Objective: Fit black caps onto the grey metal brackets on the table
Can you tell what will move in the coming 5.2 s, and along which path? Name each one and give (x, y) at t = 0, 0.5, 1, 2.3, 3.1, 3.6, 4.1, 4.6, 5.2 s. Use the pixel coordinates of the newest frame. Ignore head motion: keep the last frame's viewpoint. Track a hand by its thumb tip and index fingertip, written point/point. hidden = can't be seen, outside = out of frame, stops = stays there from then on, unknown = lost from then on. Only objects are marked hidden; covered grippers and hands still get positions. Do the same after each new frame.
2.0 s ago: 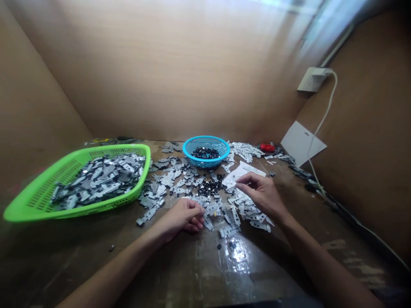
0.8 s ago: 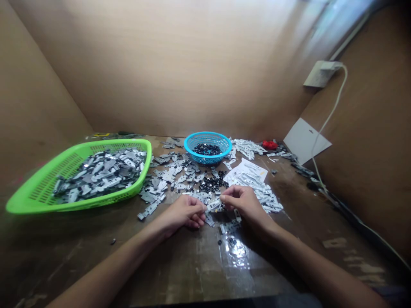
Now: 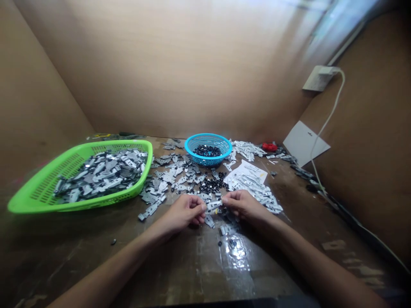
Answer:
left hand: (208, 206)/(207, 212) (213, 207)/(212, 205) (214, 209)/(215, 213) (198, 199)/(195, 196) (214, 207)/(211, 209) (209, 203)/(204, 209) (209, 201)/(205, 207) stops
right hand: (225, 199)/(224, 206) (218, 203)/(218, 209) (218, 203)/(215, 206) (228, 195)/(222, 188) (221, 212)/(217, 188) (228, 189)/(224, 185) (229, 188)/(228, 189) (224, 200)/(221, 200) (233, 187)/(228, 186)

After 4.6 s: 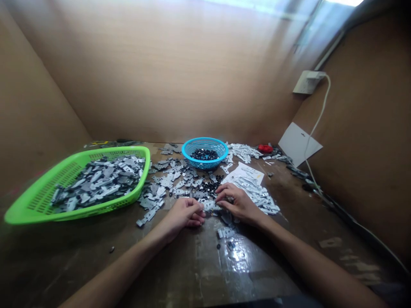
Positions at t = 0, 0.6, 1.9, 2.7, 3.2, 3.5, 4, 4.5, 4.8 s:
thin white strip: hidden hidden hidden hidden hidden hidden (235, 176) (222, 188) (218, 200)
right hand: (221, 203)/(218, 203) (230, 190)/(225, 189) (211, 209)/(211, 206) (244, 179)/(241, 178) (242, 182)/(240, 180) (248, 177)/(246, 175) (243, 177)/(237, 174) (233, 190)/(228, 186) (228, 199)/(226, 197)

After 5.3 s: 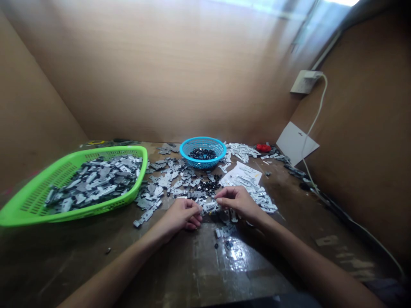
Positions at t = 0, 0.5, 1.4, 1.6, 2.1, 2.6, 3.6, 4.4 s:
left hand: (204, 208)/(202, 214) (203, 207)/(202, 214) (203, 206)/(201, 213) (203, 205)/(201, 212) (208, 209)/(208, 211) (209, 210)/(210, 211) (193, 198)/(192, 195) (202, 207)/(199, 212)
right hand: (219, 201)/(217, 200) (218, 202)/(217, 200) (219, 200)/(217, 207) (219, 200)/(218, 207) (212, 205)/(213, 212) (213, 202)/(210, 205) (223, 193)/(219, 193) (221, 199)/(219, 199)

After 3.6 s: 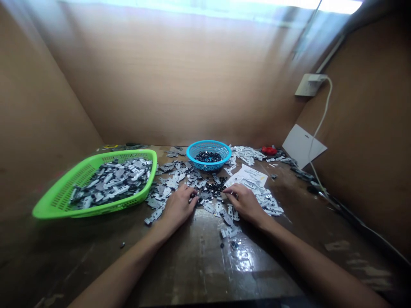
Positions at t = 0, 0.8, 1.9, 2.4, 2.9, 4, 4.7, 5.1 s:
left hand: (199, 198)/(198, 196) (208, 206)/(205, 212) (209, 208)/(205, 215) (210, 210)/(207, 218) stops
right hand: (229, 195)/(225, 194) (226, 200)/(225, 200) (237, 188)/(235, 187) (226, 193)/(222, 189) (229, 194)/(227, 192) (217, 212)/(214, 210) (245, 184)/(242, 184) (233, 193)/(231, 190)

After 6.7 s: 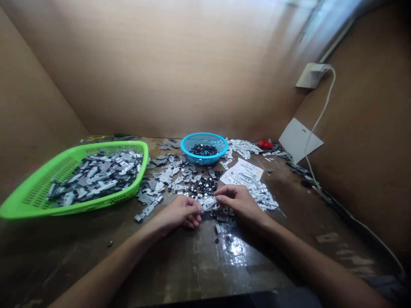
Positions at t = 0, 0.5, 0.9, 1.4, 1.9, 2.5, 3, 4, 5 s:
left hand: (204, 208)/(201, 215) (204, 206)/(201, 213) (204, 206)/(201, 212) (204, 207)/(201, 214) (205, 205)/(202, 207) (210, 212)/(211, 214) (209, 210)/(210, 210) (209, 208)/(209, 209) (151, 163)/(163, 161)
right hand: (219, 198)/(216, 195) (219, 197)/(218, 194) (220, 201)/(218, 208) (220, 202)/(217, 208) (218, 202)/(215, 209) (214, 205)/(213, 210) (215, 202)/(214, 211) (214, 207)/(212, 209) (224, 188)/(220, 183)

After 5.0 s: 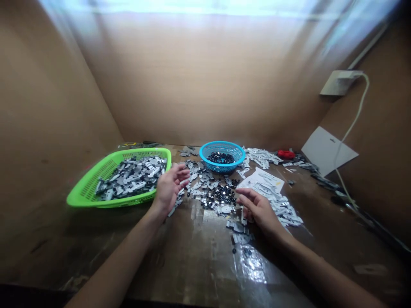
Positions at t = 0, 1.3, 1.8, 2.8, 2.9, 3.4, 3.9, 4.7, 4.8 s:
left hand: (178, 168)/(187, 166) (218, 198)/(213, 204) (222, 207)/(219, 215) (222, 205)/(219, 214) (222, 205)/(219, 214) (223, 207)/(219, 214) (224, 209)/(220, 215) (224, 210)/(221, 218) (224, 210)/(222, 218)
right hand: (243, 197)/(238, 191) (241, 204)/(238, 202) (243, 203)/(240, 202) (236, 212)/(234, 211) (237, 210)/(235, 209) (246, 195)/(242, 192) (244, 194)/(242, 193) (232, 211)/(228, 210) (230, 214)/(226, 212)

